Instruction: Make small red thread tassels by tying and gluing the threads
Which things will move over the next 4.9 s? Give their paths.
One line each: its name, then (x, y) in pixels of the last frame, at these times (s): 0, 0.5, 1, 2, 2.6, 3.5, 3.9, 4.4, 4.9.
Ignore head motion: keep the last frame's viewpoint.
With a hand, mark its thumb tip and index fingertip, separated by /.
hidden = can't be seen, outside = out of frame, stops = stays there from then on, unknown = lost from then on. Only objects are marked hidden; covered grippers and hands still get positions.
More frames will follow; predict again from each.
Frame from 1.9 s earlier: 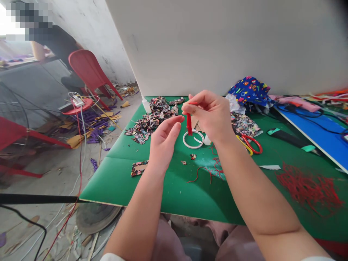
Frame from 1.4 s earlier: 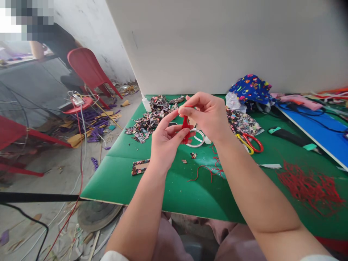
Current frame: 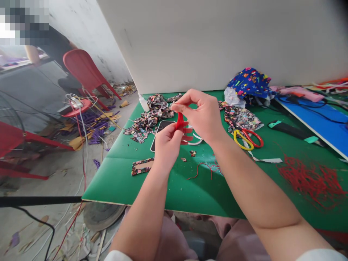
red thread tassel: (180, 122) (182, 117) (180, 123) (179, 124) (171, 134) (174, 122) (176, 124) (176, 124) (175, 121)
left hand: (182, 130)/(189, 124) (186, 131)/(191, 123) (182, 126)/(192, 130) (169, 120)/(171, 112) (174, 121)/(173, 117) (172, 120)/(174, 119) (173, 120)/(175, 120) (176, 122)/(177, 118) (181, 124)/(183, 123)
right hand: (173, 103)/(177, 110) (175, 104)/(178, 109) (170, 108)/(175, 114) (170, 109)/(175, 112) (163, 115)/(171, 117) (163, 113)/(174, 117) (170, 103)/(172, 103) (167, 115)/(170, 117) (172, 110)/(169, 115)

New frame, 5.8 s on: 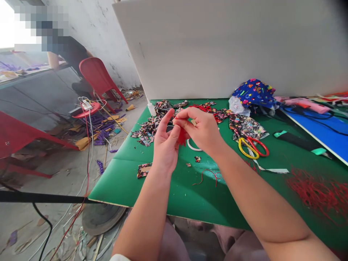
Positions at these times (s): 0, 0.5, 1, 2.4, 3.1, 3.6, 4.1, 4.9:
red thread tassel: (182, 136) (182, 134) (178, 128) (176, 134) (179, 129) (179, 127) (183, 141) (180, 139)
left hand: (179, 124)/(174, 110) (182, 126)/(181, 120) (182, 130)/(187, 137) (175, 123)/(177, 121) (184, 130)/(189, 132) (183, 128)/(186, 126) (187, 129)/(189, 127) (180, 127)/(184, 125)
right hand: (176, 119)/(175, 123) (177, 118)/(179, 125) (178, 120)/(179, 125) (181, 132)/(175, 127) (180, 126)/(181, 126) (179, 123)/(175, 117) (182, 121)/(185, 126) (179, 125)/(178, 121)

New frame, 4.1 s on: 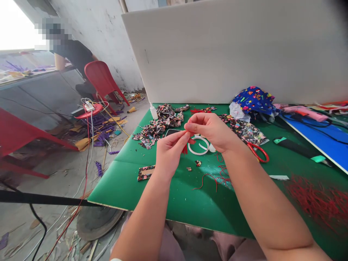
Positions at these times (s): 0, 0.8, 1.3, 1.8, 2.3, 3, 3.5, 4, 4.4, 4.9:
red thread tassel: (186, 145) (182, 143) (182, 142) (190, 140) (189, 135) (188, 136) (184, 133) (183, 131) (183, 132) (186, 132)
left hand: (189, 134)/(192, 132) (183, 131)/(186, 129) (181, 130)/(183, 128) (192, 135)/(193, 136) (187, 135)/(190, 134) (187, 134)/(189, 133) (184, 133)/(187, 132) stops
right hand: (185, 126)/(188, 130) (182, 129)/(181, 126) (182, 126)/(185, 127) (183, 129)/(186, 131) (189, 123)/(188, 129) (189, 133)/(186, 132) (185, 131)/(183, 133) (185, 131)/(182, 132) (185, 129)/(184, 132) (181, 123)/(183, 127)

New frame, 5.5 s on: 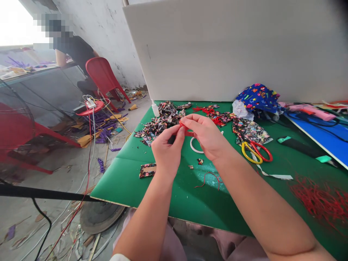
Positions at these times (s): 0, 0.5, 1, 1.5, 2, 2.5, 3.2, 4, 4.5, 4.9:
red thread tassel: (184, 128) (186, 130) (190, 132) (182, 141) (186, 141) (183, 138) (180, 143) (187, 132) stops
left hand: (184, 128)/(184, 124) (182, 129)/(186, 125) (187, 130)/(189, 128) (184, 127)/(187, 127) (188, 128)/(189, 127) (184, 127)/(184, 125) (187, 129)/(188, 130) stops
right hand: (182, 119)/(183, 123) (187, 124)/(190, 128) (192, 127)/(193, 132) (187, 128)/(184, 126) (191, 116)/(190, 122) (188, 121)/(188, 124) (186, 130)/(185, 131) (188, 124)/(188, 127) (187, 121)/(191, 126) (189, 119)/(186, 126)

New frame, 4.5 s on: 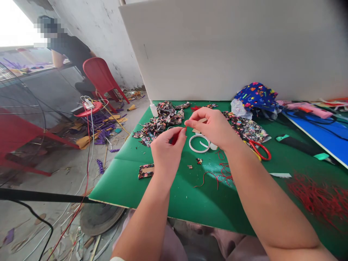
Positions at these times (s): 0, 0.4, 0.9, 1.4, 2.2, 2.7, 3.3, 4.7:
red thread tassel: (184, 132) (186, 132) (185, 132) (186, 132) (185, 130) (176, 146) (177, 146) (182, 131)
right hand: (185, 121)/(189, 126) (187, 119)/(184, 125) (186, 127)/(186, 129) (185, 127)/(186, 126) (184, 121)/(185, 124) (192, 127)/(186, 124) (188, 129)/(184, 130) (186, 128)/(183, 127)

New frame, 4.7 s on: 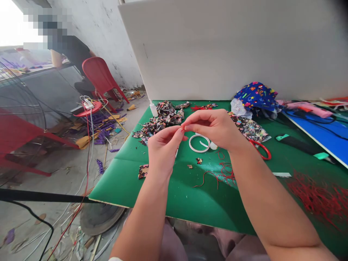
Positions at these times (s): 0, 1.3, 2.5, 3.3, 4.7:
red thread tassel: (182, 130) (206, 138) (208, 143) (206, 142) (202, 141)
left hand: (185, 128)/(185, 127) (204, 142)/(204, 143) (206, 146)/(208, 147) (204, 144)/(206, 145) (203, 143)/(206, 143)
right hand: (186, 127)/(183, 127) (210, 137)/(207, 134) (210, 142)/(208, 140) (207, 141)/(208, 139) (206, 142)/(205, 141)

